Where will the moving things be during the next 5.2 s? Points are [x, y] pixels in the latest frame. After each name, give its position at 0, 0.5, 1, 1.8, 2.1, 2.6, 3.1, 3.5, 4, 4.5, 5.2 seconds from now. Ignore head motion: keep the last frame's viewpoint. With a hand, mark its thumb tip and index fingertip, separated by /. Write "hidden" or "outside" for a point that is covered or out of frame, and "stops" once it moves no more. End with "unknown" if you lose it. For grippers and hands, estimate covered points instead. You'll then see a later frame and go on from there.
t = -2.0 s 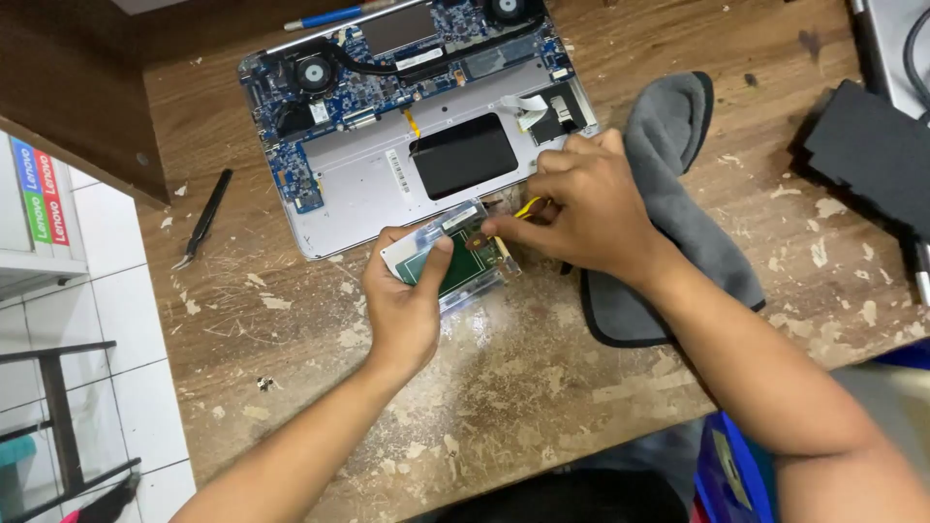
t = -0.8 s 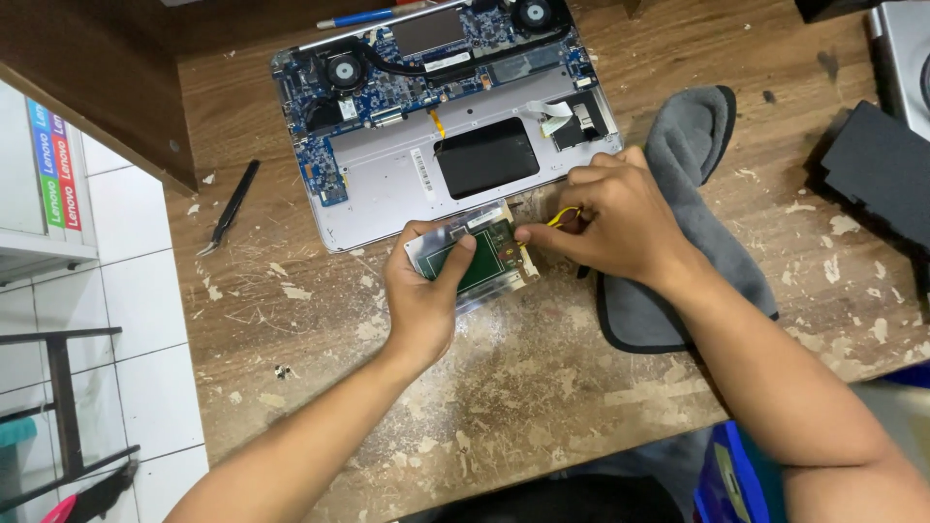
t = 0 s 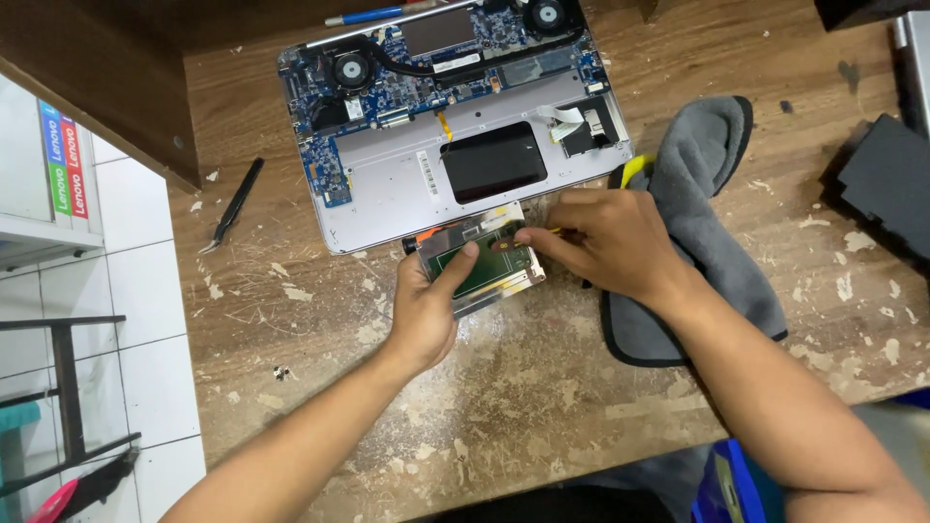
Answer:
thin yellow-handled tool: [557, 230] [565, 232] [569, 240] [566, 235] [567, 230] [570, 238] [581, 229] [566, 239] [562, 229] [565, 245] [558, 234]
left hand: [477, 243]/[482, 230] [475, 243]/[481, 233] [469, 237]/[474, 230] [475, 243]/[475, 236] [478, 241]/[479, 234] [471, 240]/[469, 237] [468, 240]/[468, 241] [473, 242]/[474, 239] [470, 235]/[465, 239] [466, 238]/[465, 244] [472, 242]/[471, 239]
right hand: [517, 231]/[554, 243] [529, 235]/[571, 247] [536, 243]/[574, 252] [530, 239]/[563, 245] [528, 231]/[559, 238] [535, 239]/[578, 251] [537, 232]/[593, 244] [527, 240]/[576, 251] [520, 230]/[561, 238] [530, 251]/[587, 266] [519, 237]/[560, 245]

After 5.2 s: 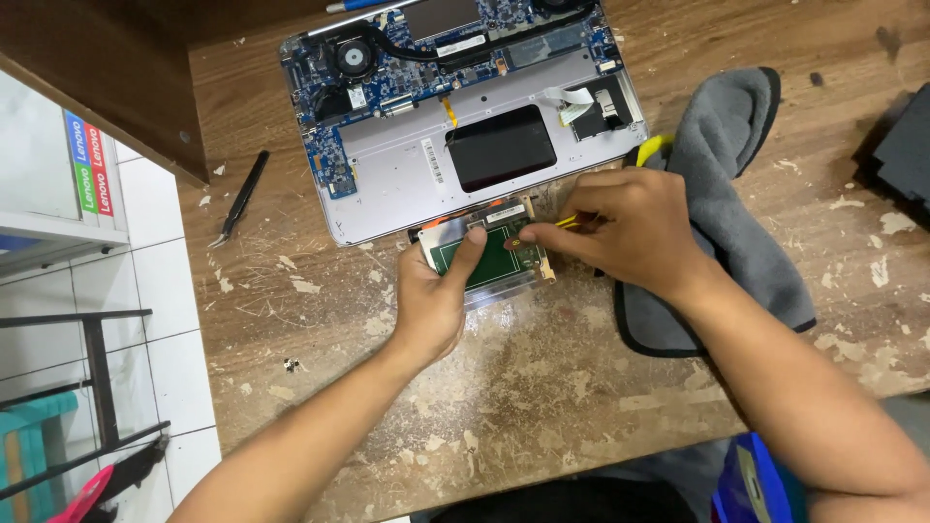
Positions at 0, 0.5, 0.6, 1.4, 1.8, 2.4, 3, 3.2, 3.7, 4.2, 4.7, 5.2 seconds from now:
thin yellow-handled tool: [567, 221] [576, 218] [569, 217] [567, 220] [568, 219] [572, 224] [575, 218] [576, 217] [551, 240] [580, 218] [575, 220] [584, 210]
right hand: [526, 225]/[569, 233] [530, 220]/[574, 227] [528, 219]/[571, 226] [523, 225]/[568, 230] [519, 217]/[562, 220] [526, 225]/[573, 233] [536, 219]/[580, 225] [538, 222]/[583, 226] [507, 243]/[555, 252] [537, 214]/[583, 227] [531, 215]/[576, 226] [541, 204]/[586, 218]

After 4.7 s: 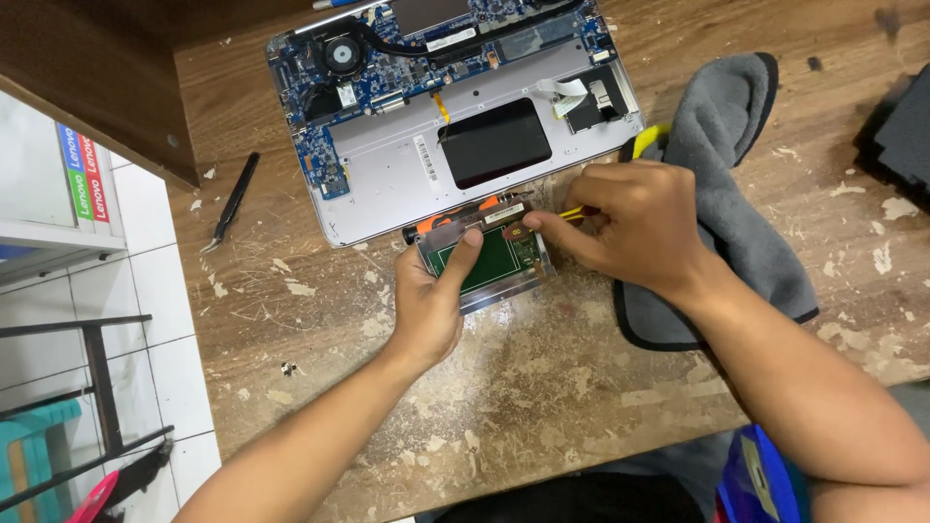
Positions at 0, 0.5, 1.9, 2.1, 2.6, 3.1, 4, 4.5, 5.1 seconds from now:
thin yellow-handled tool: [571, 214] [581, 203] [563, 211] [562, 208] [569, 206] [555, 217] [570, 209] [571, 208] [551, 220]
left hand: [473, 230]/[478, 223] [465, 228]/[472, 223] [461, 223]/[475, 226] [461, 226]/[473, 229] [469, 222]/[483, 228] [467, 234]/[479, 241] [465, 232]/[484, 240] [467, 228]/[484, 230] [465, 240]/[480, 245]
right hand: [527, 210]/[573, 220] [536, 198]/[583, 211] [520, 217]/[568, 221] [517, 207]/[565, 210] [523, 216]/[573, 216] [510, 216]/[555, 230] [529, 214]/[573, 220] [530, 212]/[575, 218] [506, 220]/[549, 233]

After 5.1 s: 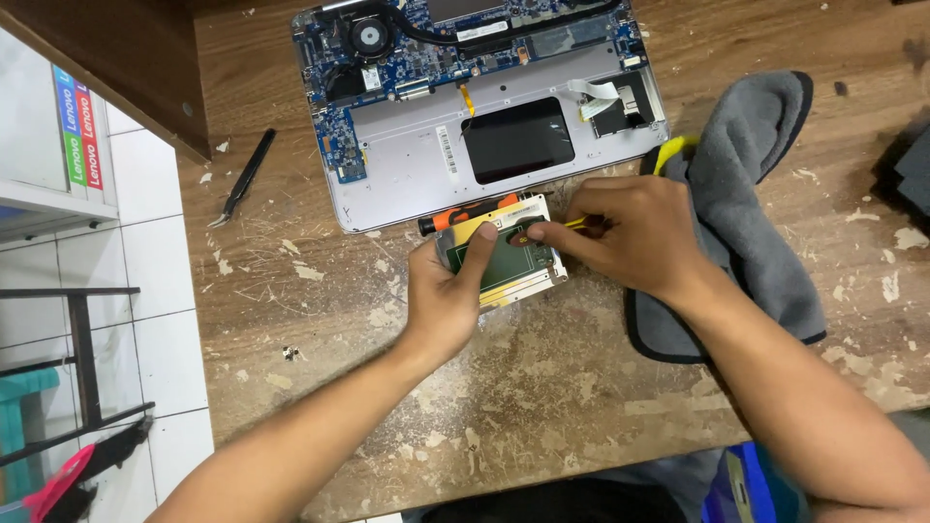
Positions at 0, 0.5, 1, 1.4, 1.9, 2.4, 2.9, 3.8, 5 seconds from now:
thin yellow-handled tool: [575, 224] [590, 213] [595, 211] [578, 221] [596, 208] [590, 210] [590, 215] [605, 203] [600, 213]
right hand: [530, 220]/[572, 236] [550, 214]/[596, 226] [550, 212]/[597, 223] [533, 219]/[576, 231] [553, 209]/[603, 218] [545, 207]/[594, 221] [543, 215]/[585, 227] [556, 200]/[598, 222] [552, 209]/[592, 223]

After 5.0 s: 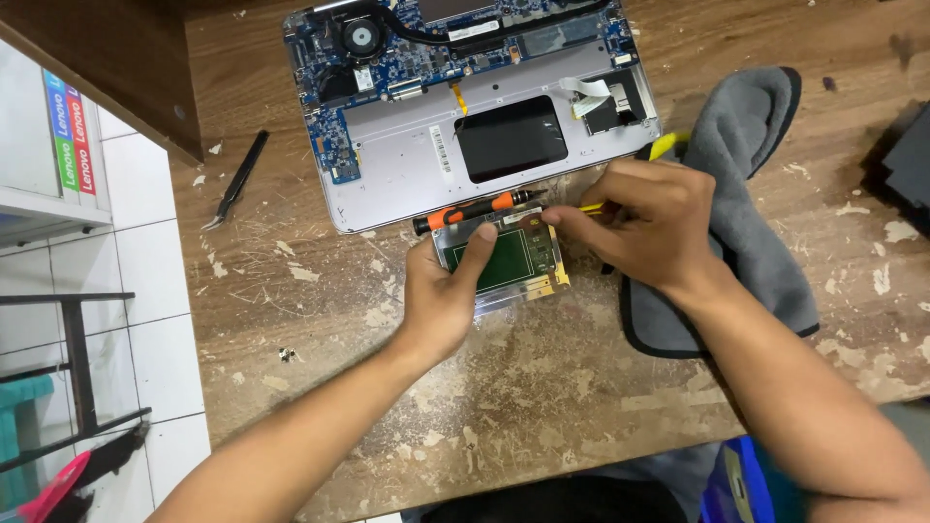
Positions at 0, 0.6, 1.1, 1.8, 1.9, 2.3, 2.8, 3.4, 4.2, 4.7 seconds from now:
thin yellow-handled tool: [591, 209] [576, 221] [590, 213] [561, 237] [564, 237] [591, 215] [589, 217] [590, 214] [581, 217] [579, 227]
left hand: [490, 228]/[502, 226] [482, 226]/[496, 225] [479, 223]/[493, 224] [488, 225]/[500, 231] [488, 224]/[498, 232] [486, 221]/[499, 223] [488, 221]/[502, 225] [492, 221]/[502, 230] [474, 233]/[483, 234] [490, 227]/[500, 226]
right hand: [544, 206]/[584, 219] [529, 226]/[578, 235] [545, 218]/[597, 225] [515, 240]/[561, 248] [519, 238]/[565, 247] [550, 221]/[596, 224] [543, 223]/[593, 226] [539, 216]/[590, 226] [539, 217]/[580, 222] [532, 227]/[573, 238]

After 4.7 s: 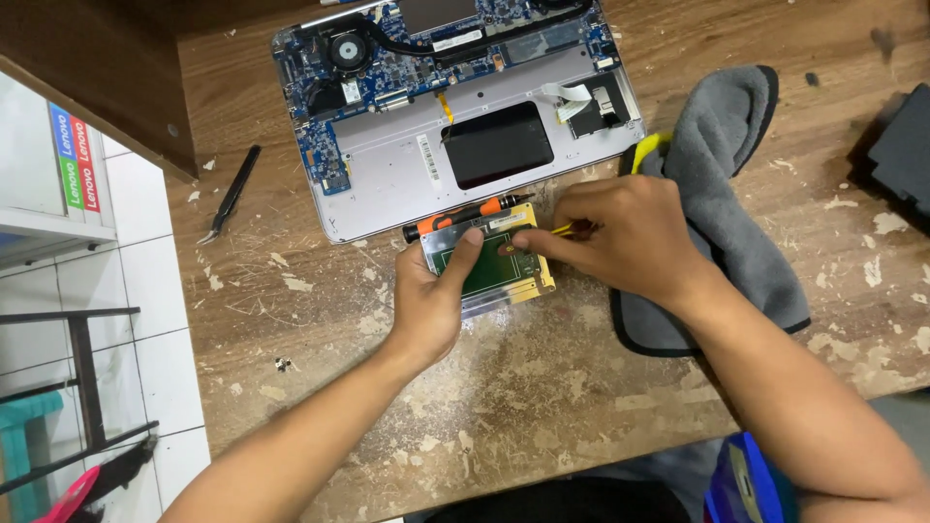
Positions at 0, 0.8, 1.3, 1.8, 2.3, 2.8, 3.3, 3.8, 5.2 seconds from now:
thin yellow-handled tool: [562, 230] [579, 217] [553, 228] [557, 229] [551, 236] [551, 236] [551, 235] [561, 227] [567, 219]
right hand: [516, 232]/[557, 241] [537, 220]/[581, 229] [516, 226]/[555, 236] [516, 229]/[551, 236] [513, 234]/[547, 243] [511, 235]/[549, 243] [511, 233]/[551, 243] [515, 227]/[549, 234] [525, 222]/[567, 226]

